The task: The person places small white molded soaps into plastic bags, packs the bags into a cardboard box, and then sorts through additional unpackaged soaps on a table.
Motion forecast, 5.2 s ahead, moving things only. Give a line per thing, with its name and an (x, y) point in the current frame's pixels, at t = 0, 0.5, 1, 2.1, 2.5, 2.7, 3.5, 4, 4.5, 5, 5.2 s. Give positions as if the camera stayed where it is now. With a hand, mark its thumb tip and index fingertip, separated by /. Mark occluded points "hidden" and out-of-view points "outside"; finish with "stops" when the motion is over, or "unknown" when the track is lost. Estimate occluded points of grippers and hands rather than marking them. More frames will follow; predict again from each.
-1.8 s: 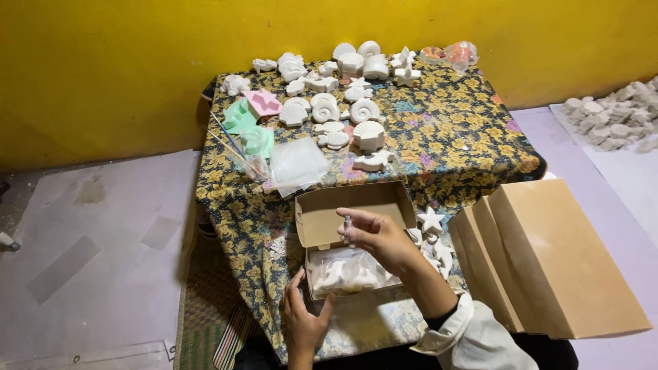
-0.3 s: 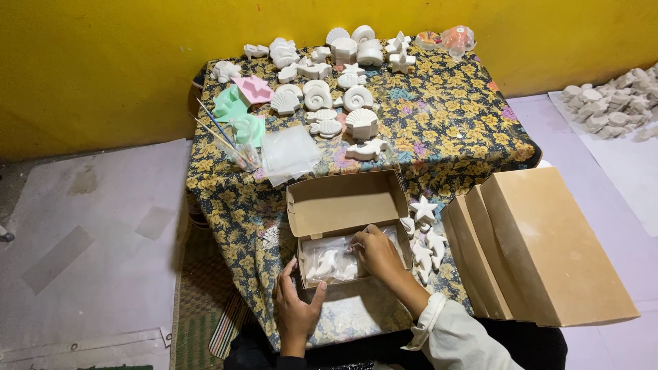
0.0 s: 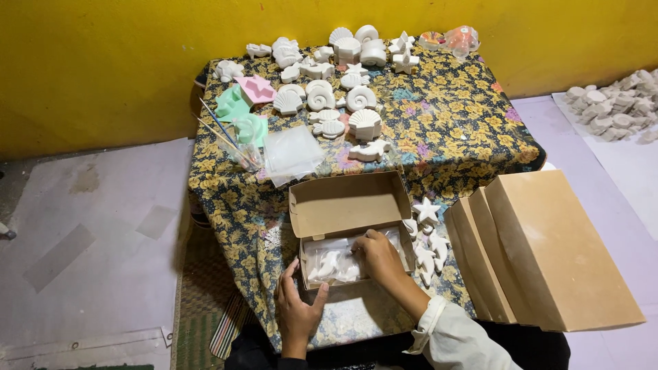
thin wooden paintbrush: (223, 143) (223, 143) hidden (345, 241) (368, 273) (361, 285) (350, 246) (349, 244) (349, 244) hidden hidden
left hand: (324, 284)/(296, 263) (326, 284)/(296, 262) (326, 281)/(294, 261) (288, 289)/(283, 271) (342, 293)/(345, 281) (347, 297)/(350, 283) (327, 249)/(331, 245) (324, 250)/(327, 247) (318, 257)/(323, 247) (298, 228)/(279, 216) (295, 229)/(288, 219)
right hand: (356, 254)/(356, 249) (271, 169)/(268, 162) (205, 128)/(206, 125) (353, 230)/(366, 200) (375, 276)/(394, 244) (371, 289)/(368, 276) (378, 242)/(370, 236) (376, 242)/(374, 238) (377, 242)/(371, 237) (408, 207)/(416, 190) (409, 207)/(410, 189)

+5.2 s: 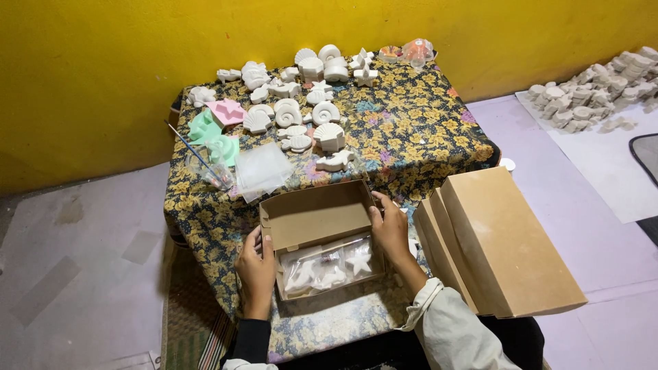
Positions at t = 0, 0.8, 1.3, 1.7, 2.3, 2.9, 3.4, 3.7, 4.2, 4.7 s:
cardboard box with hinged lid: (322, 242) (328, 263) (330, 264) (328, 264) (328, 264) (329, 262) (330, 264) (330, 262) (327, 261) (327, 267)
left hand: (265, 237)/(259, 228) (278, 278)/(265, 257) (273, 284)/(272, 262) (275, 295)/(278, 277) (289, 298)/(283, 290) (321, 295)/(321, 269) (318, 299)/(321, 282) (315, 295)/(319, 283) (305, 300)/(304, 291) (286, 287)/(274, 274)
right hand: (372, 209)/(372, 192) (377, 246)/(370, 222) (389, 259)/(374, 231) (387, 276)/(369, 253) (373, 283)/(369, 266) (340, 296)/(327, 268) (333, 296)/(323, 279) (340, 295)/(332, 279) (367, 285)/(357, 274) (374, 274)/(376, 254)

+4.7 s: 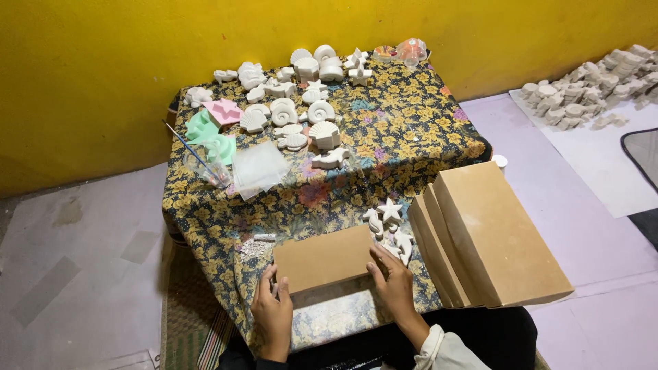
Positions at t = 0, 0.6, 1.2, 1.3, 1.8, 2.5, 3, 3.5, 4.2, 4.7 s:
left hand: (284, 281)/(272, 268) (278, 264)/(271, 257) (275, 248)/(273, 262) (274, 247)/(272, 261) (277, 247)/(271, 245) (286, 246)/(284, 238) (290, 241)/(287, 242) (287, 241)/(284, 243) stops
right hand: (370, 266)/(371, 247) (369, 245)/(373, 223) (368, 228)/(368, 219) (367, 226)/(368, 219) (364, 223)/(367, 219) (340, 232)/(335, 223) (291, 243)/(296, 242) (297, 238)/(303, 235) (334, 227)/(338, 227) (346, 224)/(351, 222)

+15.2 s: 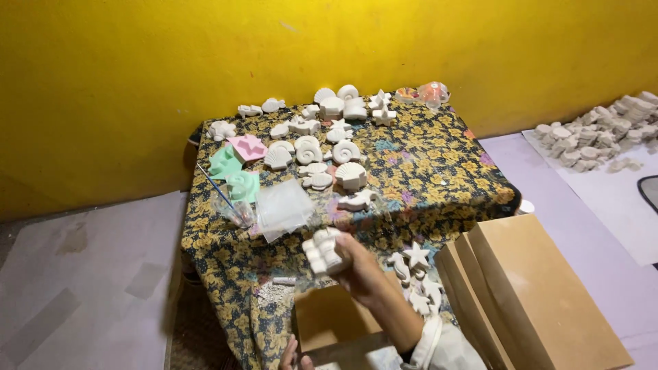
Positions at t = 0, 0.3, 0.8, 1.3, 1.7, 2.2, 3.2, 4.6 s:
white fish-shaped soap: (325, 237) (337, 297) (355, 299) (395, 306) (387, 321) (394, 324) (394, 324) hidden
white fish-shaped soap: (323, 251) (338, 314) (360, 312) (357, 306) (357, 304) (372, 311) (434, 276) (434, 280)
white fish-shaped soap: (326, 264) (337, 324) (358, 319) (357, 325) (356, 328) (364, 329) (370, 334) (396, 319)
left hand: (306, 353)/(293, 340) (310, 330)/(333, 308) (348, 315)/(354, 302) (337, 307)/(346, 289) (337, 305)/(348, 291) (351, 308)/(360, 292) (364, 331)/(356, 300) (382, 326)/(383, 301)
right hand: (337, 241)/(325, 237) (346, 304)/(340, 292) (354, 330)/(367, 313) (396, 325)/(396, 294) (397, 340)/(391, 309) (372, 334)/(376, 295) (434, 282)/(438, 267) (395, 338)/(399, 307)

